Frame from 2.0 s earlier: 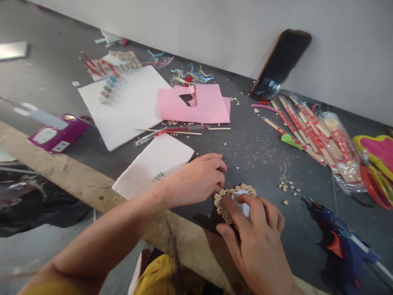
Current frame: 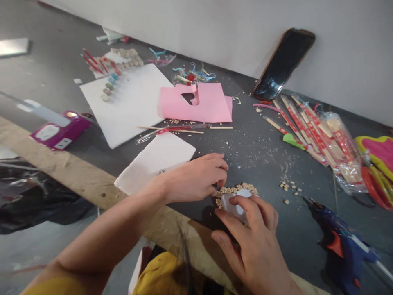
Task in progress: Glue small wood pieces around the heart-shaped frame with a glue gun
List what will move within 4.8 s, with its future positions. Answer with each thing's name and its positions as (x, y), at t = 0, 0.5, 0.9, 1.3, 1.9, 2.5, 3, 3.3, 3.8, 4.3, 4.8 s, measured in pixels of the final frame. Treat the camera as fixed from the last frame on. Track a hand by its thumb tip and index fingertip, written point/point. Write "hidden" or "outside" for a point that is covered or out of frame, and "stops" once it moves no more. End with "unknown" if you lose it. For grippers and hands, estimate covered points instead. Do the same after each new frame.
right hand: (218, 226)/(218, 212) (216, 226)/(216, 208) (230, 226)/(225, 219) (224, 225)/(220, 215) (239, 240)/(232, 220) (245, 239)/(237, 222) (232, 242)/(229, 225) (233, 250)/(230, 233) (231, 253)/(227, 233) (225, 237)/(218, 233) (302, 224)/(300, 207)

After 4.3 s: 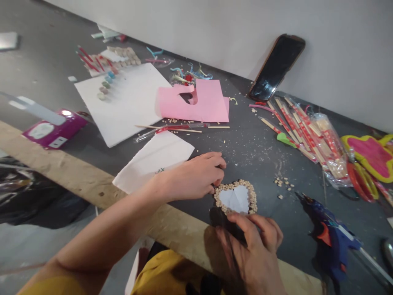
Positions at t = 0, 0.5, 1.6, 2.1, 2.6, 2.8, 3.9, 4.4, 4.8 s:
left hand: (212, 185)/(214, 188) (211, 186)/(214, 188) (212, 185)/(213, 188) (212, 185)/(213, 188) (210, 186)/(213, 188) (211, 186)/(213, 189) (210, 179)/(215, 187) (214, 211)/(226, 211) (210, 231)/(214, 232)
right hand: (224, 231)/(217, 228) (294, 216)/(292, 200) (229, 225)/(228, 208) (235, 225)/(234, 209) (238, 225)/(237, 209) (237, 224)/(235, 210) (260, 243)/(259, 232) (282, 241)/(274, 223) (273, 196)/(260, 188)

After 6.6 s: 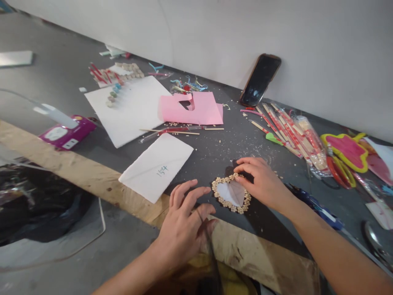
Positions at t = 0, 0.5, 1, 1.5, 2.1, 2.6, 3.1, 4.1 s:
left hand: (209, 215)/(213, 212) (208, 215)/(212, 214) (209, 216)/(213, 213) (207, 216)/(213, 214) (207, 203)/(219, 195) (228, 171)/(252, 151) (229, 170)/(248, 154) (232, 173)/(249, 158)
right hand: (238, 175)/(235, 173) (243, 178)/(241, 173) (243, 176)/(241, 175) (242, 176)/(240, 175) (264, 184)/(255, 178) (263, 193)/(263, 173) (257, 194)/(259, 173) (261, 197)/(259, 196)

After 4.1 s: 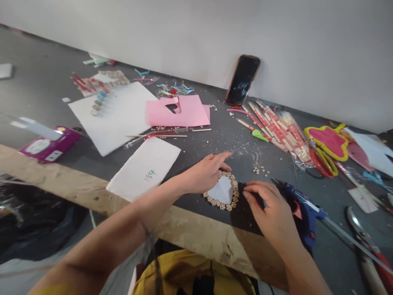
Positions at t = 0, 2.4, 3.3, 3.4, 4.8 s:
left hand: (218, 171)/(233, 155) (200, 169)/(209, 163) (212, 213)/(201, 174) stops
right hand: (246, 192)/(245, 192) (269, 256)/(278, 285) (269, 249)/(258, 235) (259, 212)/(247, 202) (219, 177)/(215, 176)

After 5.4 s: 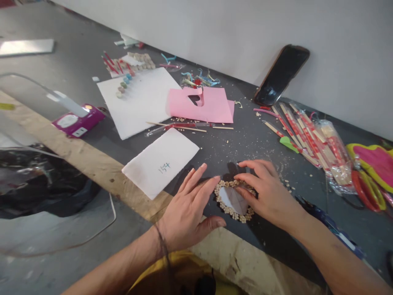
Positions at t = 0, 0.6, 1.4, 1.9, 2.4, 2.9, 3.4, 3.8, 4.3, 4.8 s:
left hand: (227, 222)/(220, 179) (227, 222)/(220, 179) (227, 224)/(220, 179) (226, 223)/(220, 180) (228, 226)/(221, 180) (226, 225)/(219, 179) (218, 216)/(212, 178) (218, 213)/(213, 178) (218, 213)/(215, 180) (221, 215)/(219, 180)
right hand: (240, 185)/(236, 179) (238, 187)/(233, 180) (229, 185)/(226, 182) (231, 186)/(228, 183) (248, 188)/(241, 181) (254, 201)/(248, 193) (228, 185)/(222, 178) (227, 184)/(220, 179) (226, 183)/(222, 179) (243, 191)/(237, 182)

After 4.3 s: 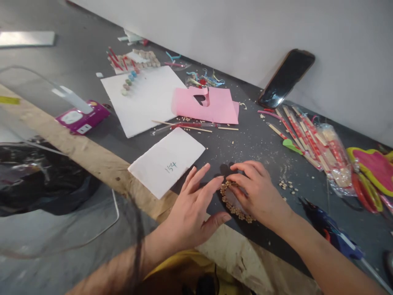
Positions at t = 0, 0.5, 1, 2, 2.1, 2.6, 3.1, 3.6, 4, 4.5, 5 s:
left hand: (226, 213)/(224, 181) (228, 215)/(227, 180) (228, 215)/(227, 182) (236, 207)/(235, 170) (234, 192)/(244, 167) (240, 175)/(253, 171) (241, 178)/(253, 173) stops
right hand: (233, 184)/(228, 179) (250, 192)/(244, 183) (269, 223)/(263, 211) (295, 246)/(285, 225) (290, 220)/(279, 205) (263, 185)/(254, 184) (251, 184)/(248, 182) (249, 183)/(247, 182) (250, 182)/(247, 181) (256, 183)/(249, 180) (258, 184)/(252, 185)

